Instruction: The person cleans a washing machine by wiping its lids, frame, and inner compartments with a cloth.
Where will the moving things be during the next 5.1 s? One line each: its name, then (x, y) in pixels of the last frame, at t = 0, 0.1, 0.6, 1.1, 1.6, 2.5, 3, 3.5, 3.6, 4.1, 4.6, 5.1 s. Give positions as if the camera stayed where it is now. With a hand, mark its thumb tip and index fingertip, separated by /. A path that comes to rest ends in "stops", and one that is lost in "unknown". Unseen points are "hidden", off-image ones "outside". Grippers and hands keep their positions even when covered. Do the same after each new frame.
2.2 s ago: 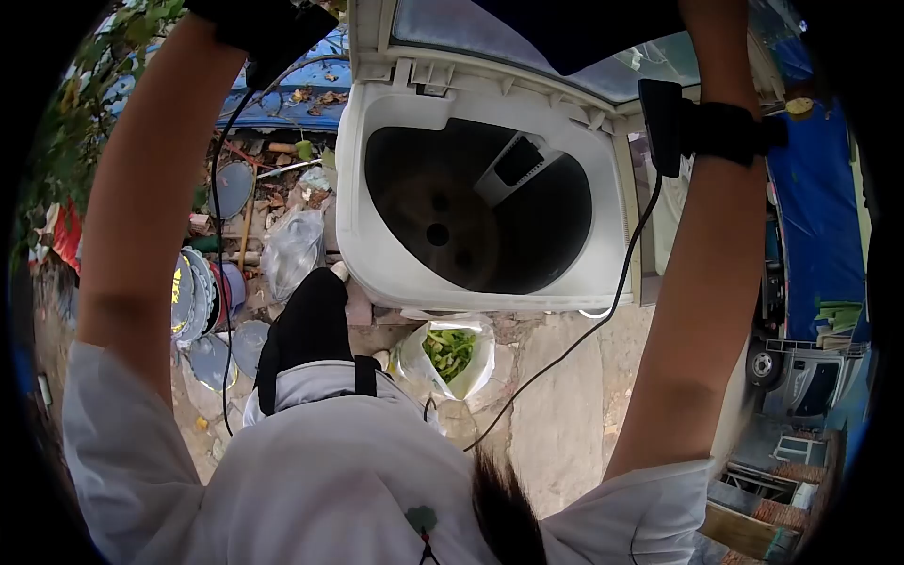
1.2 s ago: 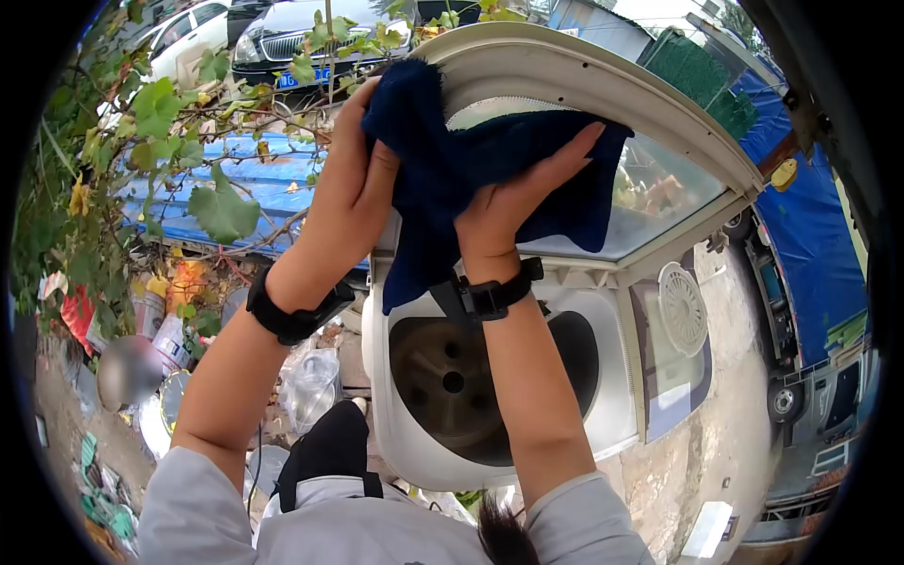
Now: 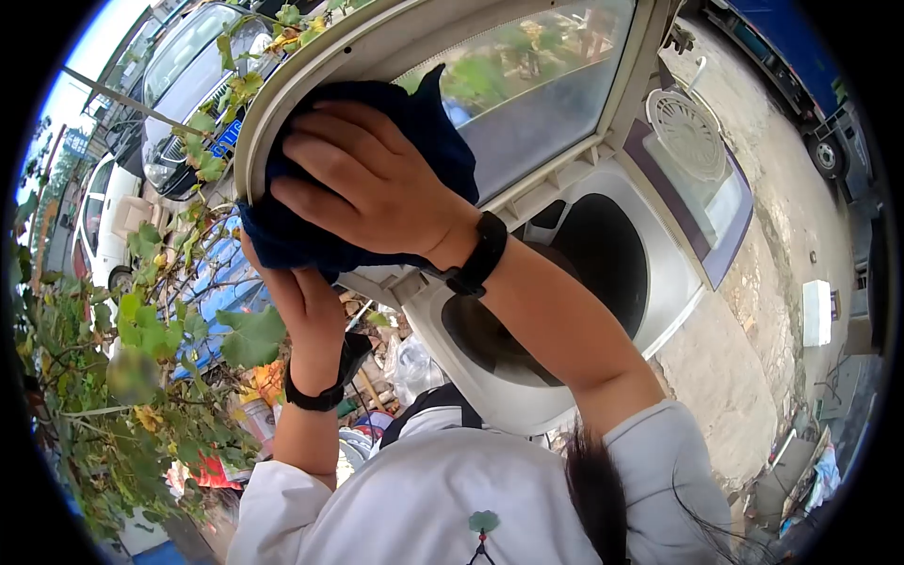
dark blue cloth: (353, 198) (354, 219) (354, 222) (343, 229) (332, 213) (387, 154) (402, 134) (396, 131) (392, 130) (392, 171) (406, 176) (374, 240)
left hand: (286, 246)/(261, 207) (287, 245)/(260, 205) (294, 242)/(260, 204) (291, 246)/(264, 203) (310, 267)/(260, 223) (297, 243)/(262, 197) (302, 243)/(260, 198) (301, 251)/(264, 201) (302, 251)/(263, 199) (313, 272)/(259, 217) (307, 268)/(260, 213) (358, 304)/(345, 261)
right hand: (317, 183)/(286, 175) (342, 159)/(308, 149) (332, 159)/(298, 162) (331, 174)/(297, 178) (331, 156)/(294, 131) (448, 30)/outside (465, 25)/outside (469, 27)/outside (491, 21)/outside (410, 106)/(436, 47) (426, 134)/(461, 63) (326, 239)/(317, 196)

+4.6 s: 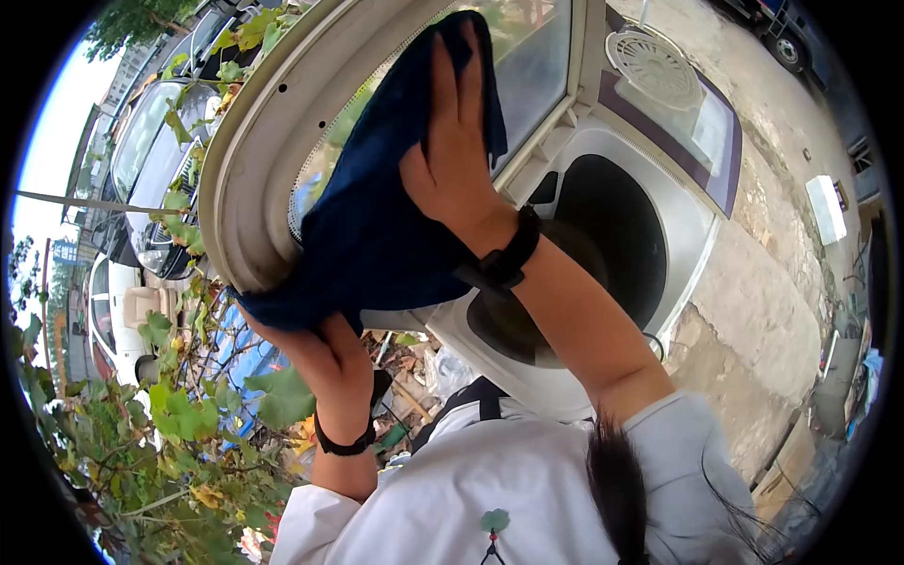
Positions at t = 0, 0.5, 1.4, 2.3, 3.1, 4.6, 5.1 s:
dark blue cloth: (384, 198) (372, 272) (369, 310) (376, 315) (350, 301) (394, 285) (405, 238)
left hand: (314, 319)/(249, 280) (377, 338)/(351, 300) (386, 331)/(346, 301) (397, 330)/(372, 299) (396, 327)/(379, 302) (374, 323)/(307, 300) (356, 297)/(299, 277)
right hand: (392, 147)/(403, 62) (321, 288)/(298, 247) (371, 284)/(348, 252) (391, 292)/(384, 276) (352, 285)/(349, 273) (388, 275)/(396, 234) (425, 180)/(446, 137)

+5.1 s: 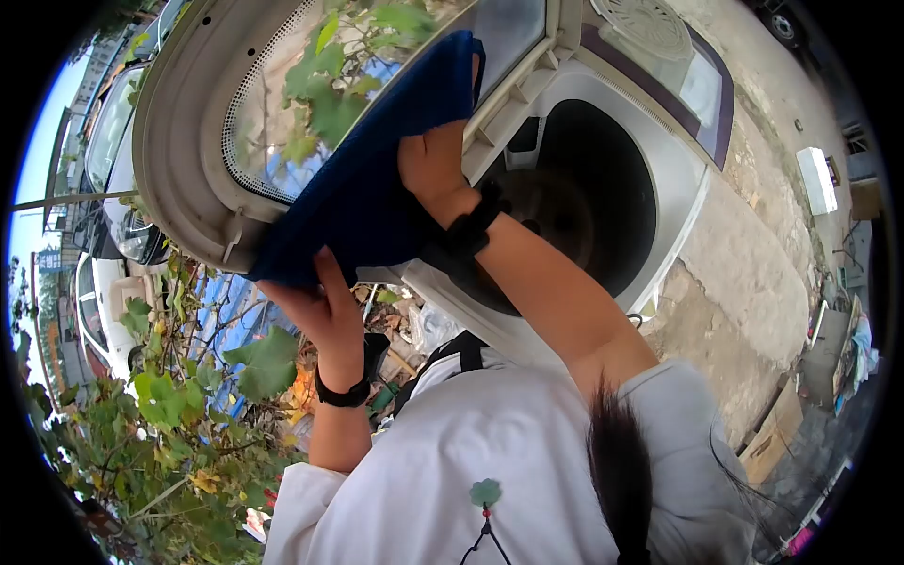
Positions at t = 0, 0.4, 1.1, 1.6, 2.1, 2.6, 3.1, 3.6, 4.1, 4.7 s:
dark blue cloth: (370, 184) (386, 166) (371, 125) (323, 66) (326, 82) (302, 139) (299, 137) (319, 116) (297, 164) (360, 86)
left hand: (320, 251)/(259, 236) (329, 251)/(270, 235) (285, 261)/(227, 237) (240, 234)/(158, 213) (237, 237)/(167, 221) (246, 247)/(165, 236) (255, 244)/(170, 237) (254, 248)/(177, 240) (269, 256)/(185, 241) (272, 247)/(200, 233)
right hand: (392, 122)/(413, 75) (388, 111)/(407, 59) (327, 105)/outside (259, 91)/outside (266, 69)/outside (248, 105)/(237, 18) (258, 93)/(227, 31) (276, 56)/outside (261, 146)/(221, 84) outside

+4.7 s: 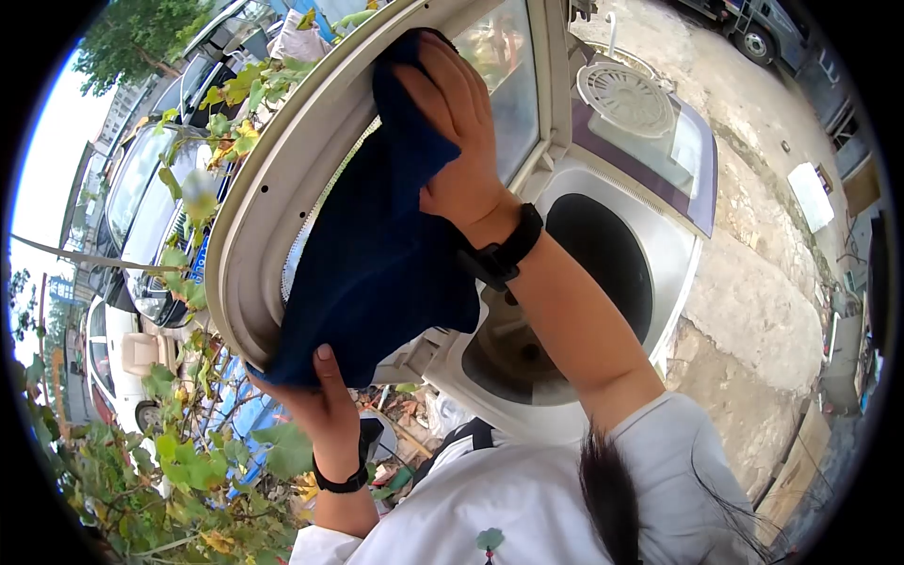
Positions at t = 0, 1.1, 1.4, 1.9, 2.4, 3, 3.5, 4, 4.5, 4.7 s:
dark blue cloth: (388, 233) (392, 229) (373, 280) (407, 322) (473, 338) (443, 389) (442, 389) (450, 383) (445, 377) (436, 369)
left hand: (315, 355)/(250, 337) (315, 353)/(280, 340) (375, 364)/(358, 344) (408, 368)/(394, 349) (395, 390)/(377, 371) (380, 417)/(370, 411) (406, 390)/(400, 379) (391, 392)/(386, 386) (380, 399)/(378, 394) (341, 415)/(343, 410)
right hand: (380, 153)/(382, 74) (357, 217)/(360, 91) (359, 292)/(327, 222) (387, 314)/(359, 275) (455, 354)/(445, 323) (425, 390)/(419, 375) (427, 396)/(413, 377) (429, 392)/(404, 378) (445, 379)/(429, 369) (448, 357)/(448, 350)

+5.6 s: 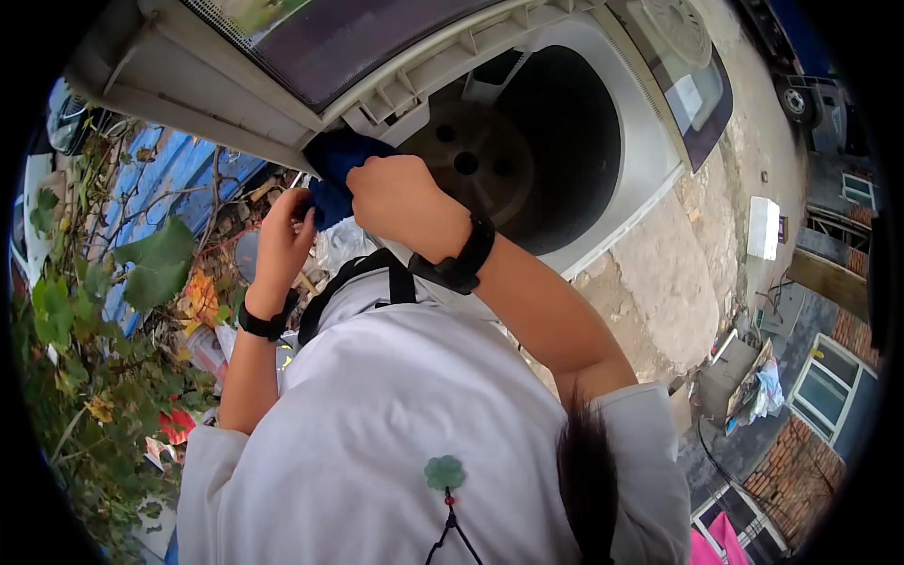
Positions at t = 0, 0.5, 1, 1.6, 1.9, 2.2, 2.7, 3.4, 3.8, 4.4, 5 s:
dark blue cloth: (339, 169) (350, 225) (365, 207) (391, 225) (436, 276) (416, 252) (395, 250) (561, 350) (411, 270) (453, 297) (501, 310)
left hand: (314, 212)/(309, 193) (290, 230)/(285, 223) (311, 188)/(300, 184) (346, 214)/(340, 212) (409, 276)/(399, 273) (387, 252)/(376, 248) (353, 247)/(337, 241) (496, 395)/(492, 385) (396, 286)/(379, 270) (448, 311)/(436, 290) (485, 328)/(487, 321)
right hand: (364, 201)/(369, 197) (361, 205)/(380, 192) (352, 168)/(378, 162) (336, 204)/(371, 186) (418, 273)/(443, 241) (394, 243)/(407, 223) (368, 234)/(362, 203) (647, 293)/(629, 259) (426, 287)/(418, 243) (475, 311)/(466, 285) (511, 322)/(514, 313)

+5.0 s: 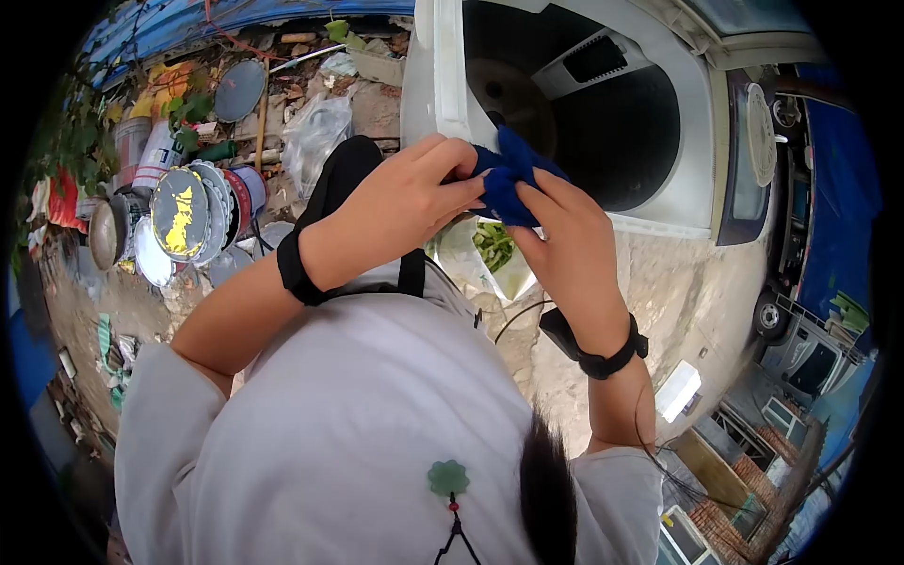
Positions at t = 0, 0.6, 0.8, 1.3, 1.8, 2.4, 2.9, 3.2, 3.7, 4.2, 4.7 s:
dark blue cloth: (506, 181) (503, 177) (465, 144) (506, 182) (704, 243) (541, 182) (581, 212) (544, 185) (568, 195) (588, 211) (582, 211)
left hand: (461, 200)/(478, 184) (461, 192)/(473, 179) (436, 149)/(449, 137) (467, 193)/(478, 178) (694, 171)/(696, 154) (428, 104)/(441, 92) (533, 231)/(566, 195) (509, 220)/(537, 183) (523, 224)/(555, 188) (537, 226)/(564, 194) (534, 222)/(562, 192)
right hand: (504, 210)/(522, 193) (500, 212)/(518, 193) (466, 188)/(485, 166) (499, 209)/(514, 179) (737, 256)/(765, 219) (450, 149)/(485, 140) (612, 203)/(617, 195) (548, 208)/(568, 183) (591, 202)/(594, 190) (634, 209)/(634, 197) (641, 210)/(639, 195)

